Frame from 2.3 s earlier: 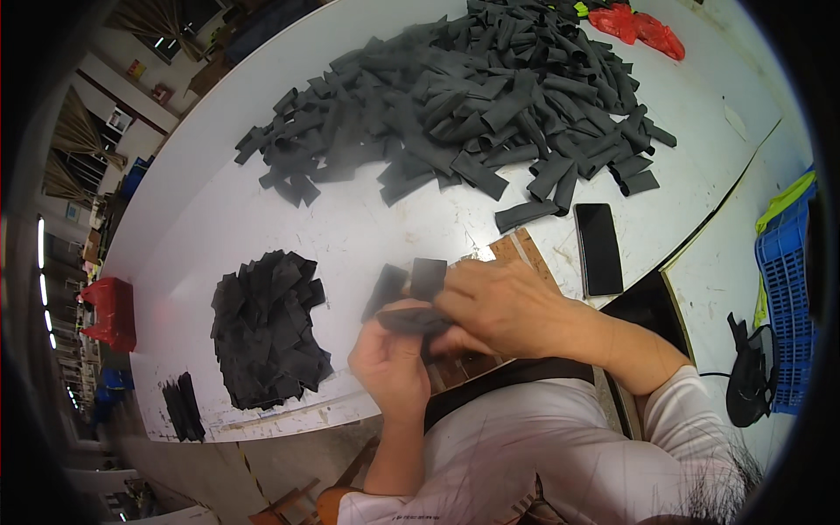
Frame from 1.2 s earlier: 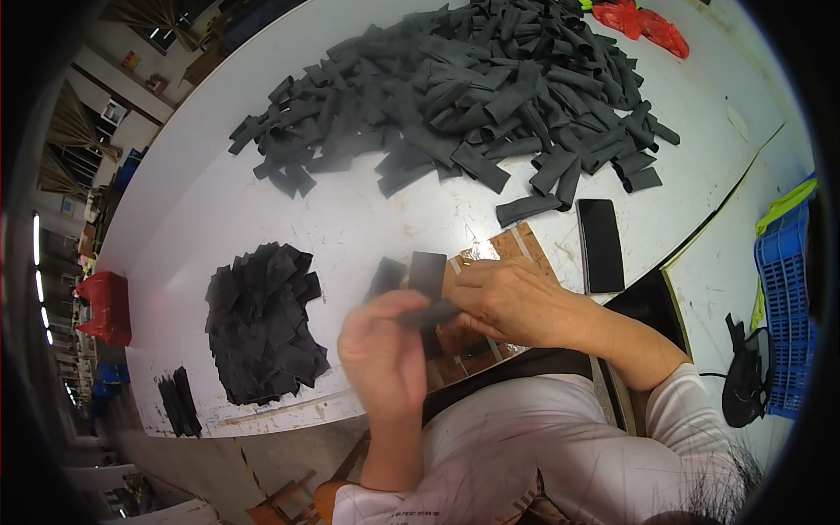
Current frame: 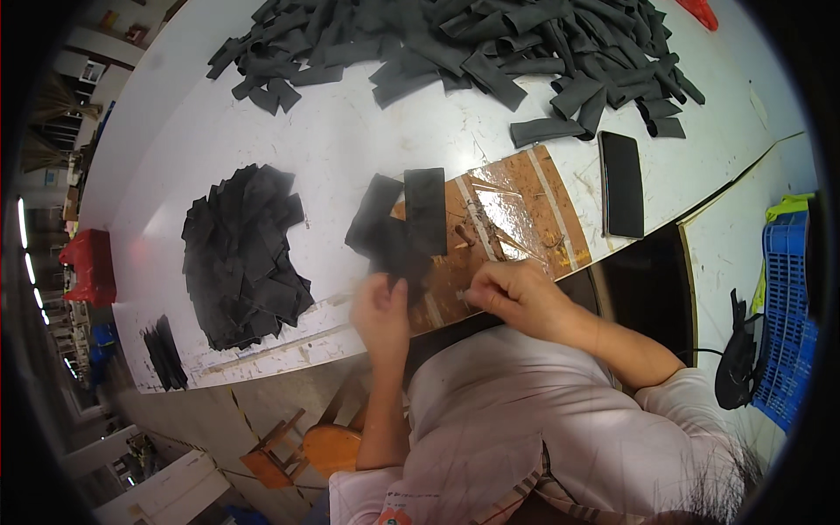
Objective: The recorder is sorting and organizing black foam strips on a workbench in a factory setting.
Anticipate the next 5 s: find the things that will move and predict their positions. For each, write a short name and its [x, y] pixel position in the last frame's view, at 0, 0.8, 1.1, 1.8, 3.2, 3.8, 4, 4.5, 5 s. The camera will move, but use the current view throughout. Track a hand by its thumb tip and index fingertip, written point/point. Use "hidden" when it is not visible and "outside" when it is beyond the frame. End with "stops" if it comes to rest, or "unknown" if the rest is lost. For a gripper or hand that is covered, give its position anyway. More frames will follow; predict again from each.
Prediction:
black foam strip: [408, 264] [464, 300] [467, 318] [474, 336] [467, 264] [461, 261] [454, 266] [480, 282] [436, 239]
left hand: [400, 290]/[387, 280] [444, 313]/[434, 297] [436, 325]/[439, 304] [449, 330]/[453, 319] [455, 268]/[436, 249] [455, 283]/[446, 259] [439, 276]/[434, 258] [472, 296]/[467, 270] [396, 255]/[417, 200]
right hand: [472, 292]/[482, 291] [465, 307]/[476, 295] [477, 317]/[483, 303] [481, 327]/[480, 317] [485, 274]/[483, 265] [480, 276]/[477, 274] [470, 272]/[470, 280] [492, 277]/[495, 277] [462, 198]/[479, 221]

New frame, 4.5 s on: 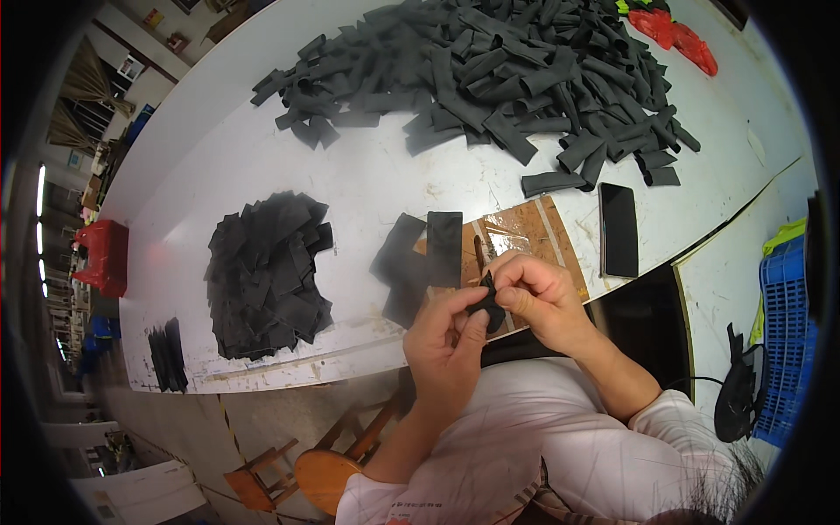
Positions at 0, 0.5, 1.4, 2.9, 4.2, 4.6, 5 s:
black foam strip: [488, 302] [457, 255] [471, 256] [461, 261] hidden hidden hidden
black foam strip: [444, 248] [444, 248] [444, 248] [444, 248] [453, 307] [484, 295] [483, 300]
left hand: [481, 315]/[478, 291] [426, 264]/[446, 222] [457, 260]/[452, 227] [419, 263]/[425, 244] [447, 313]/[452, 287] [487, 336]/[490, 331] [465, 307]/[466, 303]
right hand: [498, 297]/[501, 298] [478, 226]/[490, 246] [478, 250]/[482, 259] [486, 280]/[492, 263] [463, 321]/[464, 299] [494, 306]/[497, 292] [487, 323]/[491, 311]

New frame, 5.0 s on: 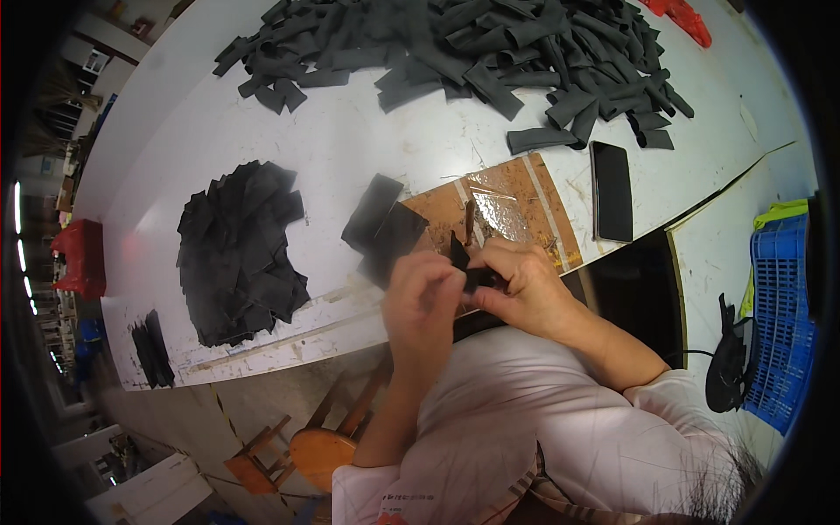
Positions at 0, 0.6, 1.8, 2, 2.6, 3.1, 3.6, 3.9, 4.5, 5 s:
black foam strip: [470, 266] [468, 269] [473, 288] [467, 285] [483, 268] [445, 258] [452, 257] [473, 274] [458, 261] [494, 352]
left hand: [452, 277]/[453, 272] [441, 292]/[441, 276] [437, 276]/[447, 276] [434, 276]/[442, 270] [440, 289]/[449, 283] [464, 290]/[460, 285] [454, 287]/[443, 266] [467, 301]/[460, 270] [448, 278]/[447, 261] [475, 347]/[495, 273]
right hand: [477, 294]/[481, 280] [489, 284]/[487, 273] [477, 287]/[483, 287] [480, 295]/[486, 288] [496, 293]/[486, 277] [479, 293]/[477, 277] [473, 279]/[469, 275] [485, 270]/[486, 280] [482, 274]/[484, 272] [501, 293]/[508, 300]

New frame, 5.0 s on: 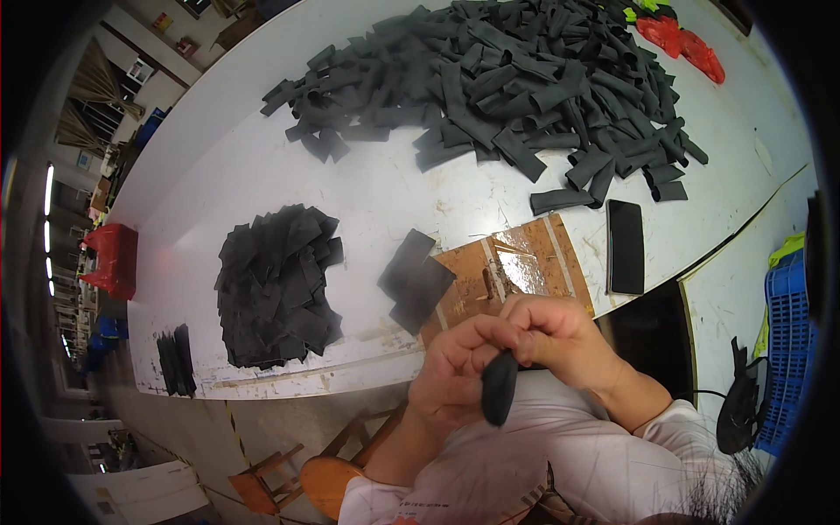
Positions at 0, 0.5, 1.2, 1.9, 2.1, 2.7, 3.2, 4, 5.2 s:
black foam strip: [499, 386] [478, 282] [474, 294] [461, 279] [490, 277] [469, 289] [440, 227] hidden hidden
black foam strip: [406, 262] [406, 262] [406, 262] [406, 262] [406, 262] [406, 262] [431, 279] [486, 314] [491, 291]
left hand: [482, 379]/[504, 322] [455, 278]/[478, 247] [454, 287]/[467, 265] [475, 284]/[469, 265] [501, 283]/[501, 277] [427, 280]/[438, 273] [392, 262]/[390, 254] [481, 328]/[477, 327] [478, 324]/[479, 315]
right hand: [508, 338]/[515, 345] [489, 255]/[497, 276] [479, 276]/[487, 289] [500, 292]/[497, 286] [504, 293]/[499, 290] [491, 300]/[495, 297] [497, 240]/[485, 226] [498, 336]/[507, 307] [513, 293]/[518, 272]

